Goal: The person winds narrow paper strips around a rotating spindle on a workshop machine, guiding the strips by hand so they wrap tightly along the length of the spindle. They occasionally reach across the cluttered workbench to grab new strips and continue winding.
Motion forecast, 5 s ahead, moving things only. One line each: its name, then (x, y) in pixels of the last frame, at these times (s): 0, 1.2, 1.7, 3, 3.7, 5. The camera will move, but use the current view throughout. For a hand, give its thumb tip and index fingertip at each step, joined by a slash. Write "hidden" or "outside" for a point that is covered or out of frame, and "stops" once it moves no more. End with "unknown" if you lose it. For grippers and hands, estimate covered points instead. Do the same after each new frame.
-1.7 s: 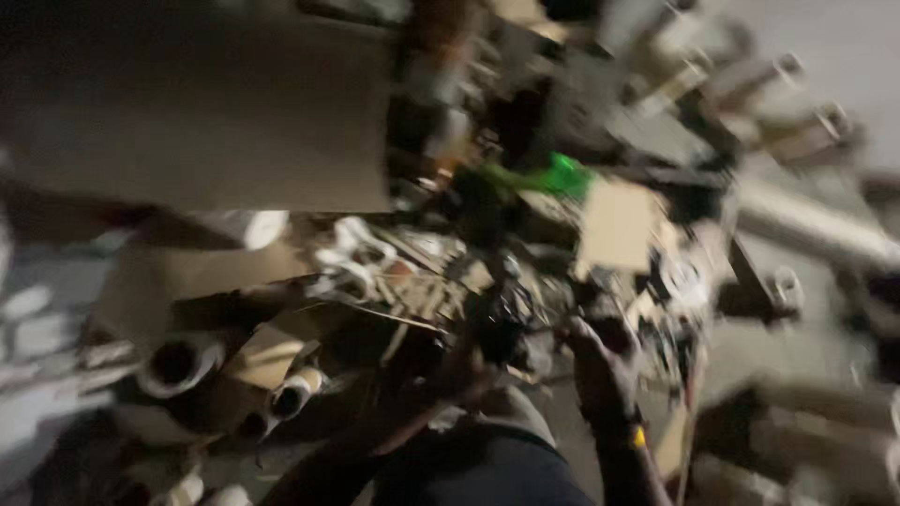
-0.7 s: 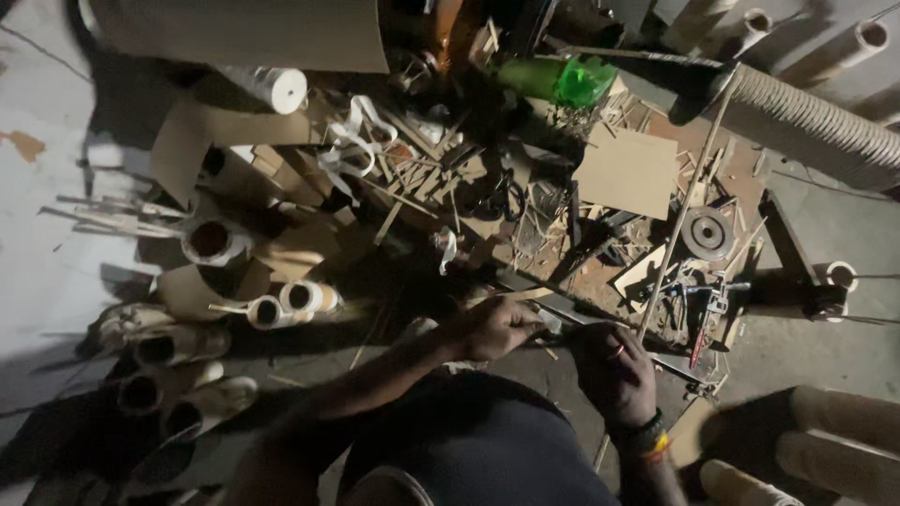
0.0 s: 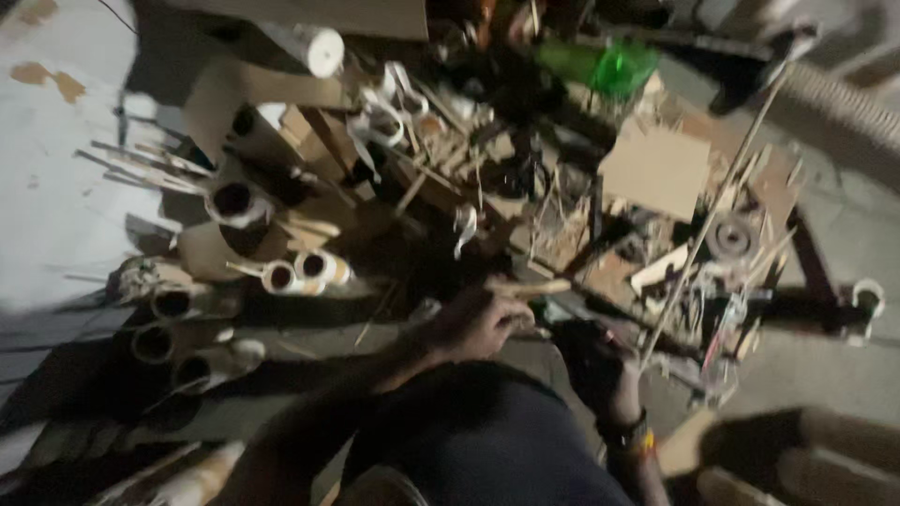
white tape strip: (537, 316) (519, 310) hidden (505, 298) (490, 325) (493, 357)
thin dark metal rod: hidden hidden (517, 301) (477, 322) (486, 376) hidden
left hand: (520, 324)/(529, 317) (487, 323)/(490, 320) (477, 252)/(477, 253) (445, 289)/(459, 300) (442, 239)/(452, 251) (467, 341)/(472, 346)
right hand: (568, 340)/(565, 332) (549, 314)/(552, 303) (580, 306)/(571, 300) (512, 329)/(523, 322) (544, 417)/(544, 404) (519, 395)/(523, 381)

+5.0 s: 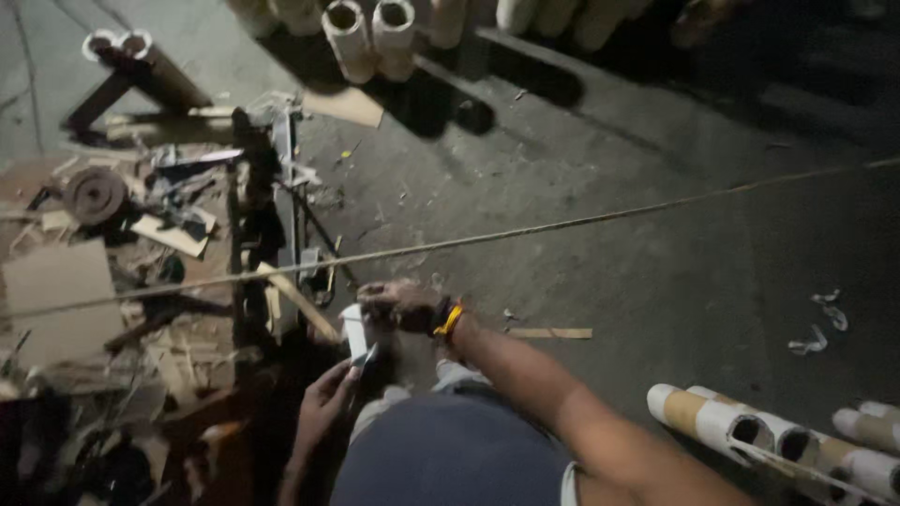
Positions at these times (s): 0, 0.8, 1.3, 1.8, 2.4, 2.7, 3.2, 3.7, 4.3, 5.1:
white tape strip: (354, 335) (403, 337) (369, 356) (315, 350) (349, 350) (360, 356) (347, 341) (348, 332) (359, 345) (354, 342)
thin dark metal rod: hidden (455, 272) hidden hidden (377, 346) (373, 328) (370, 310) hidden hidden hidden
left hand: (355, 369)/(361, 357) (357, 466)/(362, 439) (350, 468)/(310, 433) (303, 372)/(316, 362) (328, 343)/(331, 335) (330, 343)/(336, 337) (338, 341)/(342, 336) (342, 328)/(338, 331) (357, 346)/(350, 329) (347, 349)/(349, 340)
right hand: (370, 292)/(358, 295) (438, 227)/(438, 232) (405, 265)/(398, 262) (338, 370)/(324, 364) (382, 342)/(366, 336) (381, 325)/(366, 324) (380, 305)/(364, 302) (366, 322)/(352, 321) (374, 322)/(385, 341) (367, 328)/(372, 344)

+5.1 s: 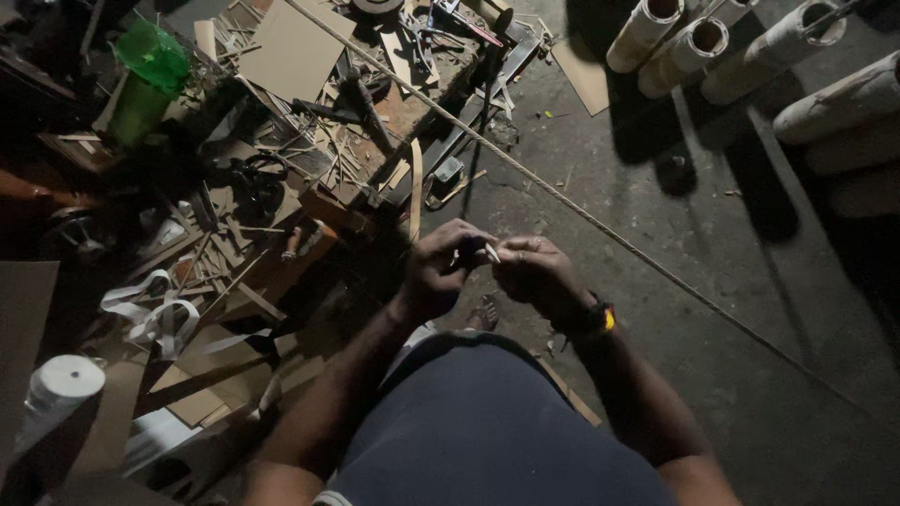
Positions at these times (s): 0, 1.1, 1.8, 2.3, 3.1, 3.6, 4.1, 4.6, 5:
white tape strip: (488, 253) (497, 214) (420, 214) (369, 139) hidden hidden outside outside (53, 47)
thin dark metal rod: hidden hidden hidden hidden hidden hidden (384, 133) (410, 104) (414, 91)
left hand: (478, 253)/(487, 248) (497, 203)/(483, 211) (411, 173)/(405, 166) (357, 122)/(354, 116) (327, 50)/(318, 53) (354, 51)/(349, 59) (317, 41)/(321, 48) (320, 21)/(334, 24) (334, 13)/(333, 13)
right hand: (506, 252)/(498, 267) (512, 212)/(504, 219) (444, 176)/(438, 151) (380, 119)/(375, 116) (319, 21)/(317, 25) (368, 45)/(358, 44) outside outside outside

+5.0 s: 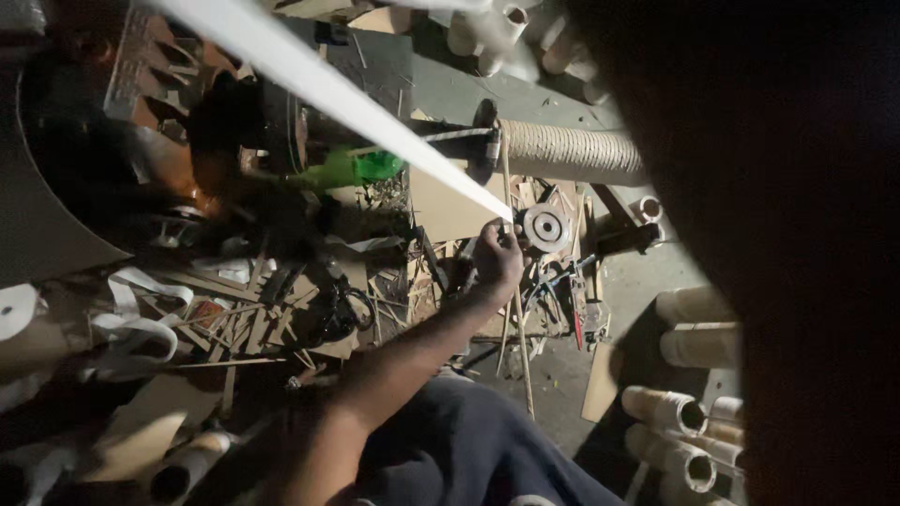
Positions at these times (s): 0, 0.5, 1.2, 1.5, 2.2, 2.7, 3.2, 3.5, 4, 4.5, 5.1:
white tape strip: (323, 91) (381, 252) (365, 260) (352, 256) (398, 271) (606, 288) (519, 306) (528, 291) (533, 292) (531, 289) (552, 284)
thin dark metal rod: (505, 326) (506, 323) (479, 320) (485, 324) (494, 331) (496, 330) (487, 330) (488, 329) (486, 335) (487, 320) (476, 302)
left hand: (511, 227)/(510, 223) (515, 226)/(518, 226) (482, 243)/(469, 242) (487, 241)/(475, 240) (492, 243)/(493, 240) (494, 242)/(495, 240) (488, 254)/(482, 252) (492, 252)/(486, 258) (485, 260)/(471, 252) (487, 270)/(476, 272) (488, 239)/(480, 233)

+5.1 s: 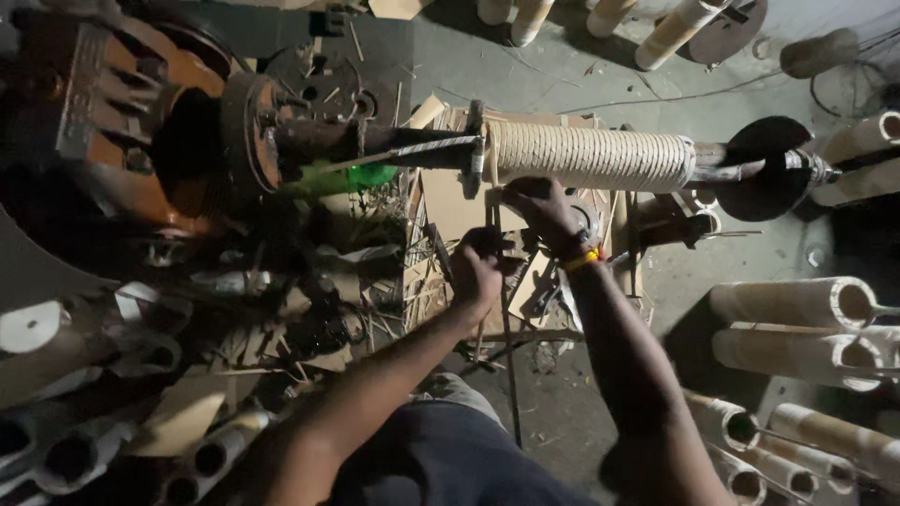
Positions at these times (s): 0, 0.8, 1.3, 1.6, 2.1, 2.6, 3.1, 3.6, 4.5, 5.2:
white tape strip: (567, 292) (571, 294) (574, 294) (581, 294) (537, 234) (568, 197) (475, 214) (423, 282) (457, 266) (488, 299)
thin dark metal rod: (484, 309) (470, 285) (453, 283) (436, 280) (447, 278) (464, 282) (474, 276) (484, 271) (490, 277) hidden
left hand: (499, 242)/(492, 233) (466, 182)/(481, 183) (439, 185)/(450, 182) (417, 185)/(432, 183) (439, 179)/(452, 186) (464, 207)/(466, 207) (466, 184)/(470, 204) (478, 176)/(475, 189) (481, 182)/(472, 198) (508, 221)/(515, 219)
right hand: (502, 194)/(500, 195) (469, 150)/(492, 154) (448, 143)/(470, 151) (437, 149)/(467, 153) (478, 151)/(494, 158) (533, 173)/(545, 174) (456, 268)/(464, 266) (367, 393)/(374, 380) (490, 207)/(486, 214) (497, 215)/(487, 219)

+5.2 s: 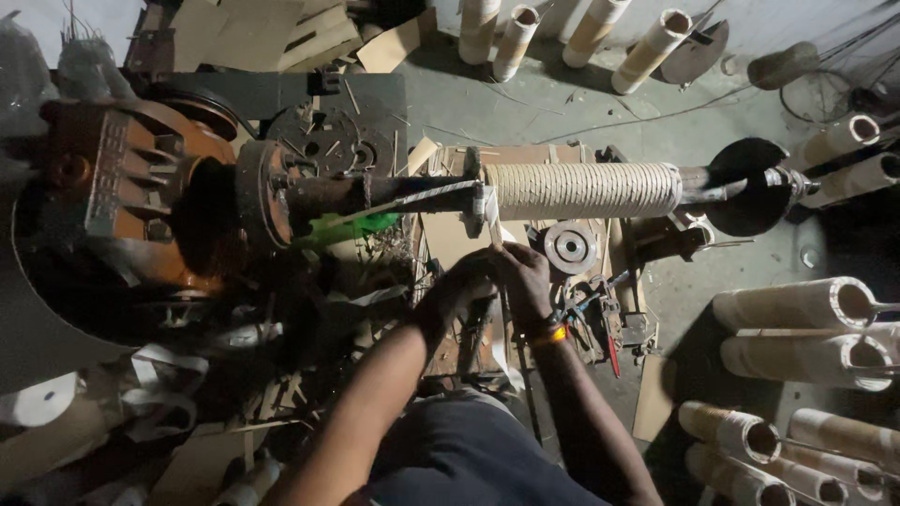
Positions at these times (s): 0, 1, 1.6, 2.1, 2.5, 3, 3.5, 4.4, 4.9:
white tape strip: (496, 330) (496, 321) (416, 324) (423, 352) (458, 298) (511, 292) (485, 244) (441, 356) (477, 346)
left hand: (509, 251)/(515, 249) (488, 239)/(493, 236) (479, 233)/(476, 237) (463, 249)/(465, 242) (482, 269)/(490, 265) (522, 264)/(519, 276) (490, 227)/(486, 232) (488, 254)/(485, 247) (526, 278)/(531, 277)
right hand: (498, 247)/(489, 251) (512, 241)/(530, 251) (332, 461)/(318, 453) (277, 497)/(242, 476) (498, 269)/(492, 256) (509, 258)/(506, 252) (510, 258)/(516, 255) (391, 502)/(348, 472) (516, 258)/(515, 231)

